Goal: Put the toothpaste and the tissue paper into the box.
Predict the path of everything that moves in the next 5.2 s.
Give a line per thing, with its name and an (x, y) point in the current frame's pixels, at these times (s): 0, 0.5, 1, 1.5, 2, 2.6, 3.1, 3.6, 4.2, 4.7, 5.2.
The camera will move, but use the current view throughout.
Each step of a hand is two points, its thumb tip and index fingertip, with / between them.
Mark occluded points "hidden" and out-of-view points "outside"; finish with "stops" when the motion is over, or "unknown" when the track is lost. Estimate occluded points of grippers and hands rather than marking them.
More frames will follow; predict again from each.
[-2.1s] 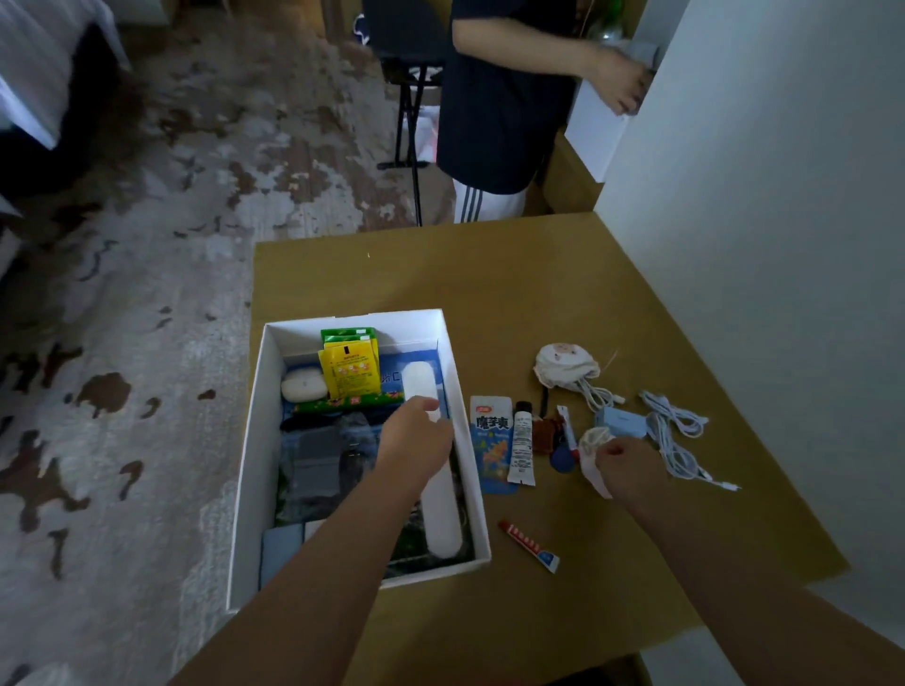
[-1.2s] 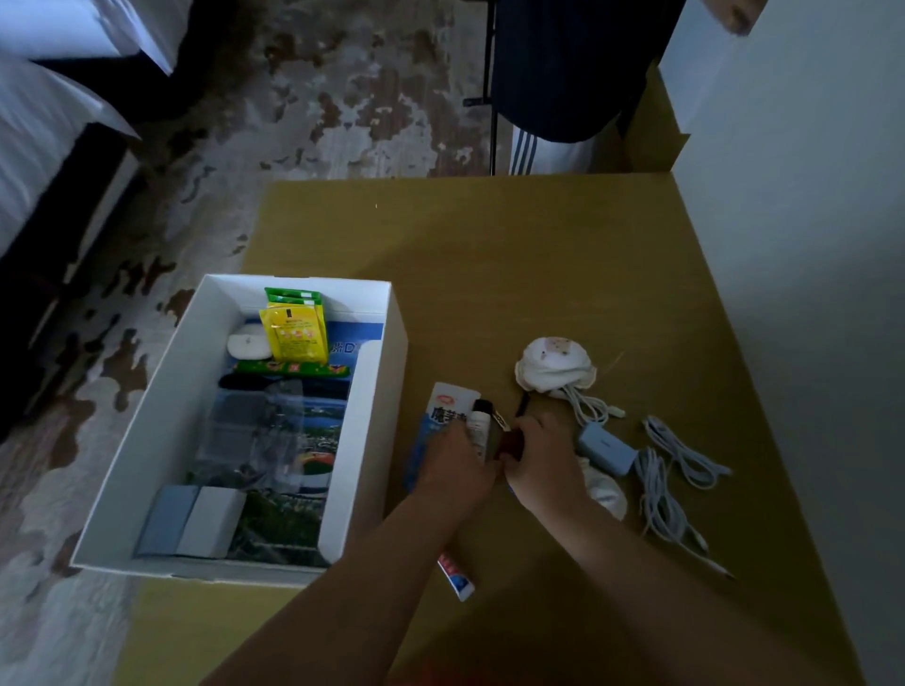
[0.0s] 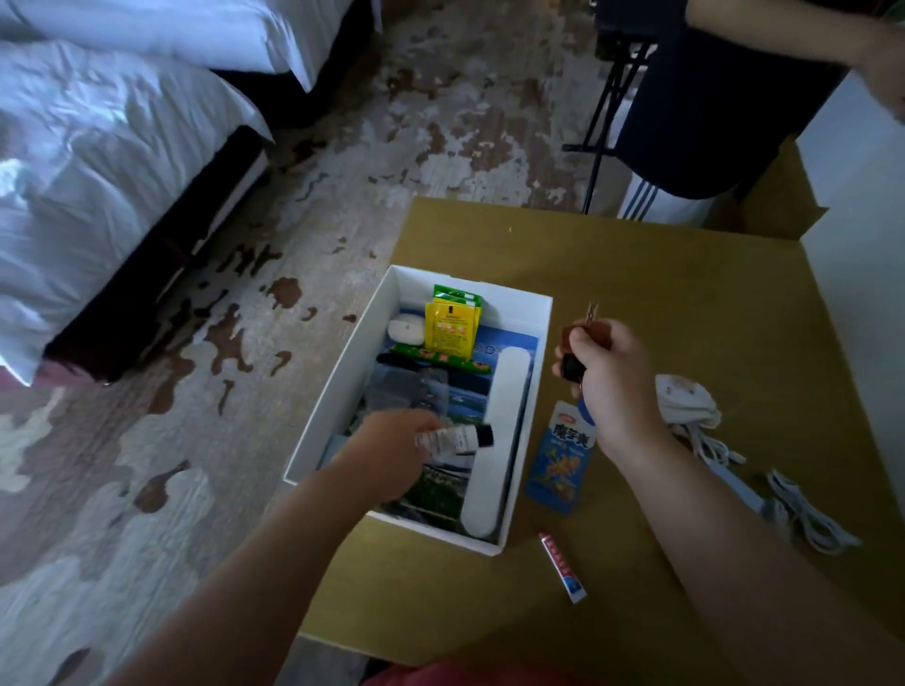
white tube with black cap: (450, 440) (452, 507) (429, 506) stops
keys with brown fob: (584, 339) (501, 353) (442, 334) (386, 344) (389, 347) stops
blue snack packet: (563, 457) (563, 457) (563, 457) (563, 457) hidden hidden (588, 436) (627, 469) (512, 514) (374, 458) (427, 418)
small red and blue toothpaste tube: (563, 567) (563, 567) (563, 567) (563, 567) (563, 567) (563, 567) (563, 567) (563, 567) (581, 579) (598, 475) (586, 448)
small white toothpaste tube with red cap: (661, 490) (661, 490) (661, 490) (661, 490) (661, 490) (661, 490) (661, 490) (657, 479) (558, 529) (612, 482) (591, 457)
light blue charger block: (738, 488) (738, 488) (738, 488) (738, 488) (738, 488) (738, 488) (720, 484) (730, 490) stops
left hand: (423, 442)/(439, 435) (417, 487)/(436, 479) (380, 354)/(403, 350) (347, 342)/(355, 348) (368, 329)/(374, 299) (613, 445)/(618, 419) (577, 472)/(545, 424) (596, 460)/(589, 448) (492, 467)/(483, 455) (375, 425)/(387, 410) (434, 401)/(427, 390)
right hand: (577, 326)/(570, 327) (492, 344)/(486, 343) (434, 328)/(433, 330) (376, 336)/(392, 343) (465, 332)/(449, 326) (710, 488)/(713, 474) (733, 477)/(733, 458) (644, 480)/(659, 477) (541, 534)/(545, 540) (581, 433)/(578, 444) (565, 386)/(559, 392)

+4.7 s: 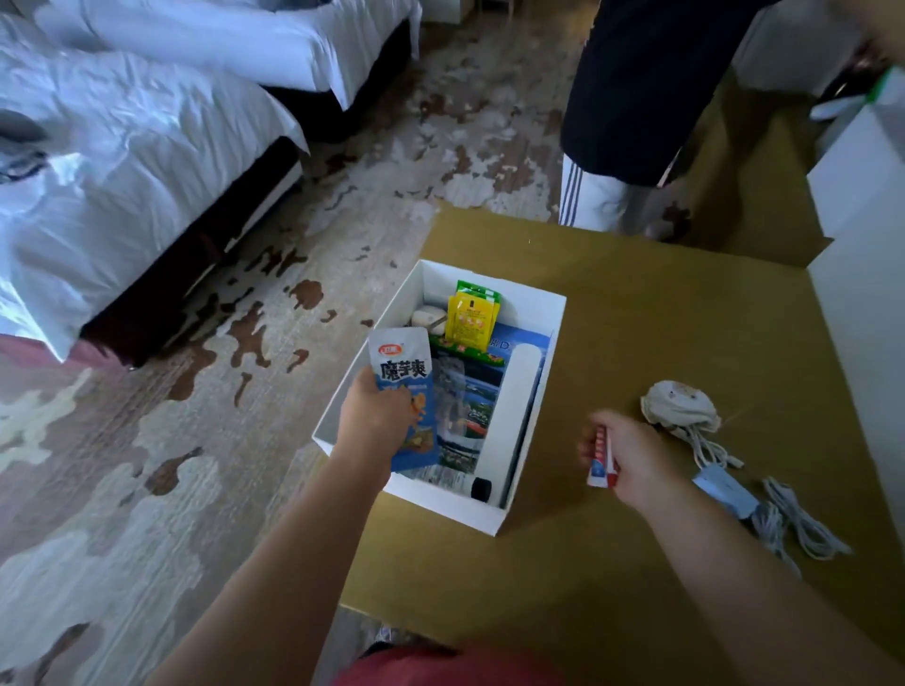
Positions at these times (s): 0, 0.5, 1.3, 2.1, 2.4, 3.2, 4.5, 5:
blue snack packet: (406, 396) (466, 396) (471, 429) (479, 400) stops
small red and blue toothpaste tube: (600, 455) (588, 422) (547, 413) (448, 384) (436, 431) (425, 445) hidden hidden
small white toothpaste tube with red cap: (612, 460) (595, 430) (551, 422) hidden hidden (430, 438) hidden hidden
crumpled white cloth: (707, 528) (707, 528) (707, 528) (707, 528) (707, 528) (707, 528) (826, 566) (860, 504)
crumpled white patterned cloth: (680, 406) (680, 406) (680, 406) (680, 406) (680, 406) (680, 406) (701, 410) (693, 383)
left hand: (399, 391)/(411, 377) (451, 382)/(444, 374) (461, 387)/(465, 391) (463, 388)/(463, 401) (425, 366)/(437, 363) (427, 372)/(441, 376) (686, 431)/(710, 388) (687, 360)/(700, 361)
right hand: (586, 419)/(582, 429) (573, 370)/(568, 376) (531, 376)/(528, 384) (456, 386)/(455, 381) (456, 418)/(452, 424) (436, 433)/(448, 432) (817, 564)/(836, 545) (869, 501)/(877, 482)

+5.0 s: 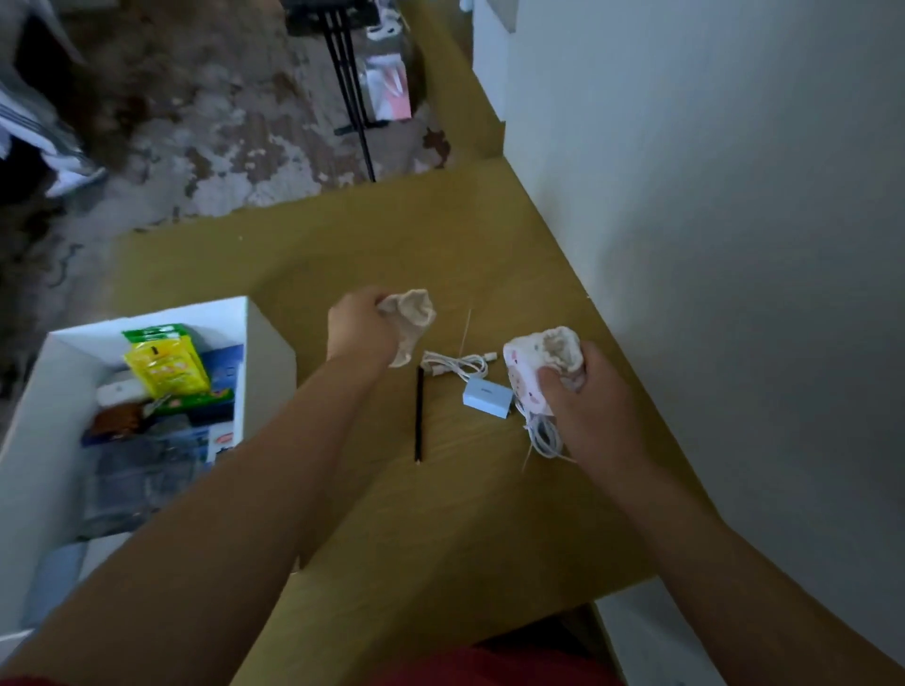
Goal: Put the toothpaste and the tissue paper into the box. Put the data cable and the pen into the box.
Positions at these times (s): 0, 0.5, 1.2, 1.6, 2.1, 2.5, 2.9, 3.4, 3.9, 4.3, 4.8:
crumpled white cloth: (543, 366) (217, 398) (63, 519) (155, 457) (190, 494) (178, 497) stops
crumpled white patterned cloth: (406, 321) (206, 390) (87, 517) (161, 460) (191, 497) (184, 500) (177, 503) stops
coiled white data cable: (457, 365) (457, 365) (457, 365) (457, 365) (457, 365) (457, 365) (457, 365) (479, 365) (447, 341) (419, 393) (320, 362)
coiled grey-white data cable: (543, 431) (543, 431) (543, 431) (543, 431) (543, 431) (543, 431) (543, 431) (562, 428) (527, 372) (565, 322) (358, 302)
coiled grey-white data cable: (553, 382) (553, 382) (553, 382) (553, 382) (553, 382) (553, 382) (553, 382) (553, 382) (535, 372) (536, 355) (355, 346)
left hand: (379, 306)/(398, 299) (207, 367)/(269, 373) (69, 480)/(112, 487) (153, 450)/(151, 438) (167, 476)/(159, 467) (210, 395)/(220, 369) (404, 424)/(412, 413) (460, 380)/(480, 351) (447, 342)/(447, 344) (421, 377)/(441, 398) (328, 325)/(363, 368)
right hand: (543, 362)/(550, 340) (221, 426)/(227, 387) (98, 476)/(92, 473) (223, 402)/(211, 356) (245, 410)/(213, 359) (374, 415)/(374, 400) (512, 459)/(541, 412) (553, 457)/(562, 442) (534, 388)/(541, 374) (522, 350)/(528, 346) (316, 309)/(311, 350)

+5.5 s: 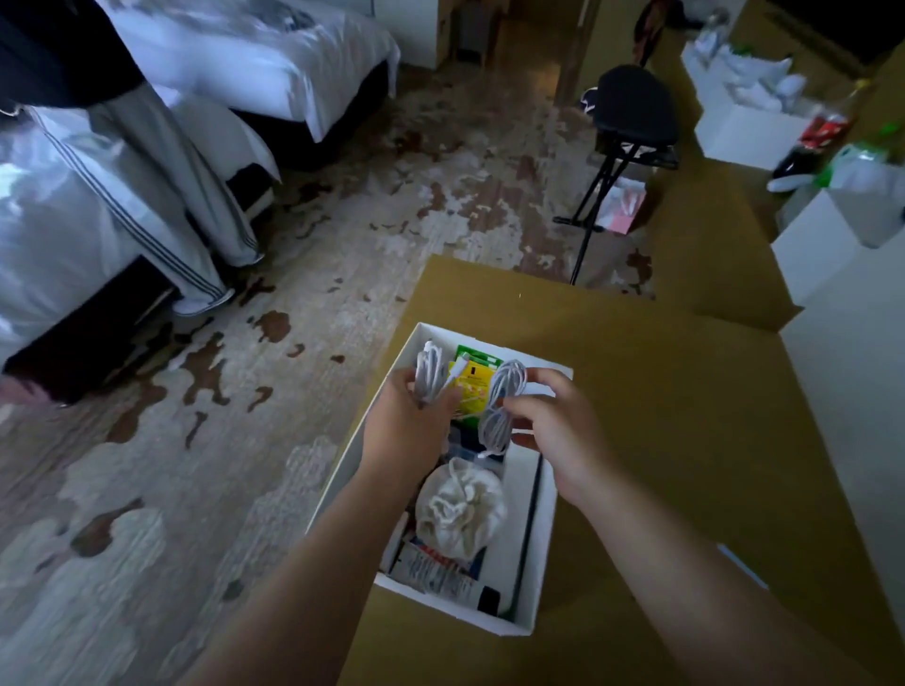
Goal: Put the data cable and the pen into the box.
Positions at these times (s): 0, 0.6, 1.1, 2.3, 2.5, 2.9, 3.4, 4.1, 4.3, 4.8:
coiled white data cable: (431, 373) (452, 388) (452, 422) (449, 438) stops
coiled grey-white data cable: (503, 400) (497, 369) (475, 427) (476, 434) stops
coiled grey-white data cable: (495, 420) (490, 389) (467, 444) stops
black pen: (651, 522) (651, 522) (651, 522) (651, 522) (649, 538) (662, 544) (685, 460) (428, 394) (418, 444) (442, 465)
light blue charger block: (744, 566) (744, 566) (744, 566) (733, 575) (726, 574) (718, 607) (707, 539) (532, 414) (527, 421) (513, 436)
left hand: (456, 384)/(428, 382) (459, 407)/(436, 387) (461, 418)/(440, 409) (656, 558)/(649, 564) (662, 565)/(642, 573) (646, 565)/(635, 564) (678, 495)/(671, 489) (421, 433)/(418, 429) (415, 465)/(407, 454) (402, 478)/(424, 478)
right hand: (507, 401)/(506, 378) (499, 366)/(509, 340) (474, 425)/(482, 434) (761, 611)/(747, 590) (745, 592)/(751, 560) (720, 625)/(742, 597) (701, 555)/(706, 524) (509, 422)/(514, 407) (510, 422)/(516, 422) (493, 439)/(514, 416)

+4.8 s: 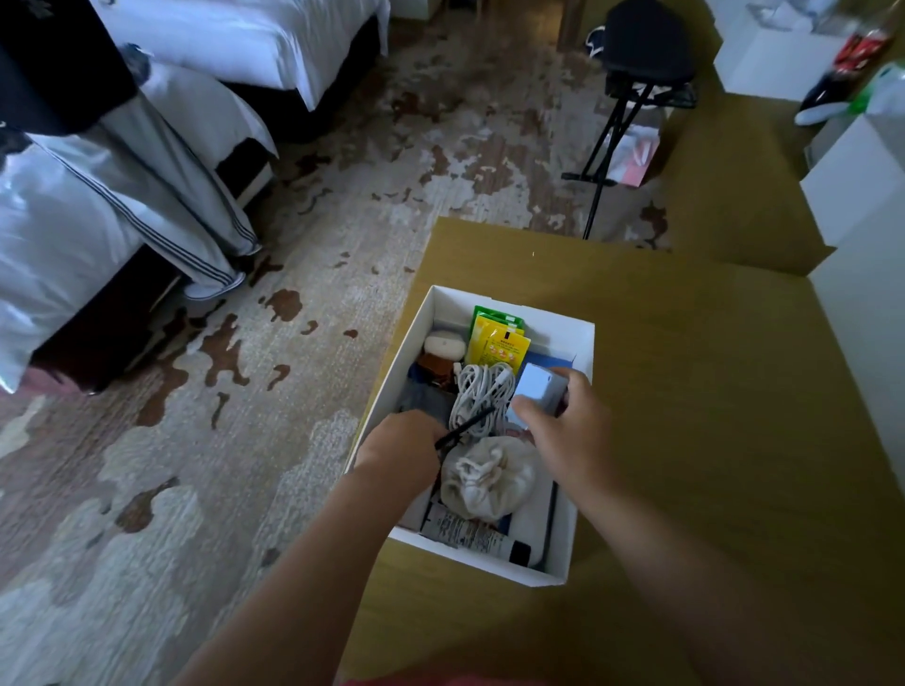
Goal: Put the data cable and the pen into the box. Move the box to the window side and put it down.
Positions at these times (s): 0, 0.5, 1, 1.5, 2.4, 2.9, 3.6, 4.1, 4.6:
white cardboard box: (478, 431) (478, 431) (478, 431) (478, 431) (478, 431) (478, 431) (474, 427) (480, 430) (187, 468)
long white case: (539, 478) (539, 478) (539, 478) (539, 478) (539, 478) (539, 478) (536, 463) (538, 457) (278, 459)
white tube with black cap: (477, 536) (477, 536) (477, 536) (477, 536) (477, 536) (477, 536) (475, 535) (475, 533) (208, 589)
keys with brown fob: (436, 365) (436, 365) (436, 365) (436, 365) (436, 365) (436, 365) (435, 366) (436, 365) (164, 395)
crumpled white cloth: (488, 478) (488, 478) (488, 478) (488, 478) (488, 478) (488, 478) (486, 479) (491, 478) (219, 510)
crumpled white patterned cloth: (484, 480) (484, 480) (484, 480) (484, 480) (484, 480) (484, 480) (480, 480) (485, 480) (213, 516)
coiled white data cable: (471, 399) (471, 399) (471, 399) (471, 399) (471, 399) (471, 399) (470, 399) (471, 399) (195, 420)
coiled grey-white data cable: (496, 393) (496, 393) (496, 393) (496, 393) (496, 393) (496, 393) (497, 396) (498, 394) (235, 400)
coiled grey-white data cable: (486, 405) (486, 405) (486, 405) (486, 405) (486, 405) (486, 405) (484, 408) (486, 407) (217, 423)
black pen: (465, 427) (495, 503) (480, 535) (452, 536) (452, 536) (452, 536) (453, 537) (453, 535) (182, 580)
light blue charger block: (536, 395) (561, 383) (548, 388) (533, 388) (525, 347) (529, 348) (531, 348) (534, 347) (187, 344)
left hand: (427, 442)/(448, 441) (449, 497)/(476, 495) (438, 508)/(477, 515) (430, 372)/(446, 349) (420, 388)/(400, 320) (410, 384)/(398, 319) (390, 406)/(408, 393) (390, 383)/(387, 403) (65, 463)/(63, 496)
right hand: (517, 397)/(537, 374) (546, 376)/(554, 372) (532, 382)/(544, 377) (521, 384)/(548, 367) (567, 353)/(550, 352) (569, 371)/(552, 349) (565, 449)/(562, 435) (568, 429)/(567, 435) (319, 420)/(324, 426)

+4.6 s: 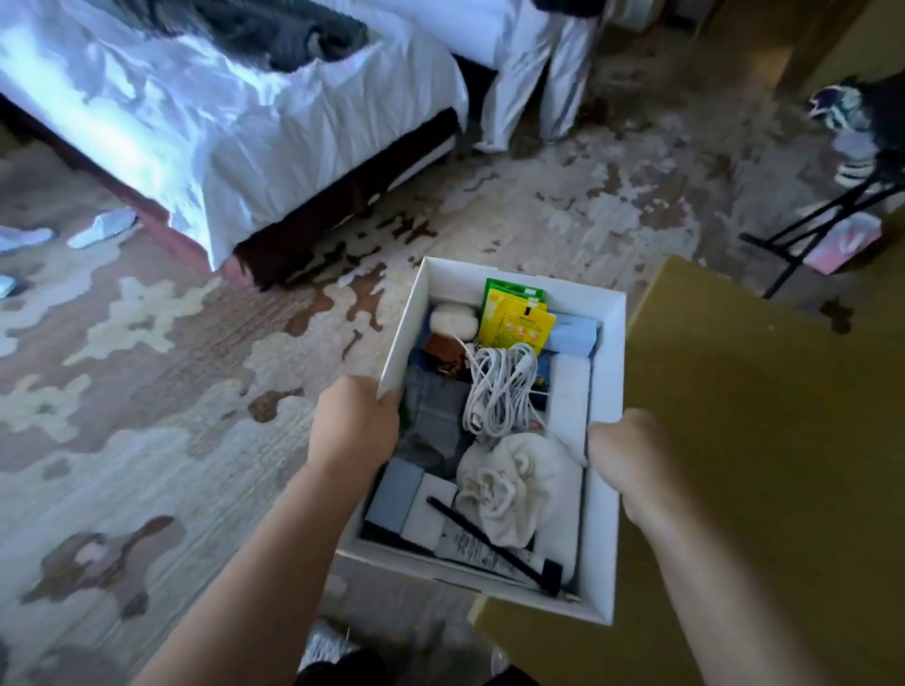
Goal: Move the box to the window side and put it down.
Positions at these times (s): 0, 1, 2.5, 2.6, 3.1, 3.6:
white cardboard box: (492, 436) outside outside outside outside outside
long white case: (566, 460) outside outside outside outside outside
white tube with black cap: (495, 557) outside outside outside outside outside
keys with brown fob: (444, 349) outside outside outside outside outside
crumpled white cloth: (512, 487) outside outside outside outside outside
crumpled white patterned cloth: (505, 489) outside outside outside outside outside
coiled white data cable: (486, 389) outside outside outside outside outside
coiled grey-white data cable: (516, 382) outside outside outside outside outside
coiled grey-white data cable: (503, 399) outside outside outside outside outside
black pen: (489, 543) outside outside outside outside outside
light blue charger block: (571, 335) outside outside outside outside outside
left hand: (384, 386)/(383, 415) outside outside outside outside outside
right hand: (600, 435)/(596, 441) outside outside outside outside outside

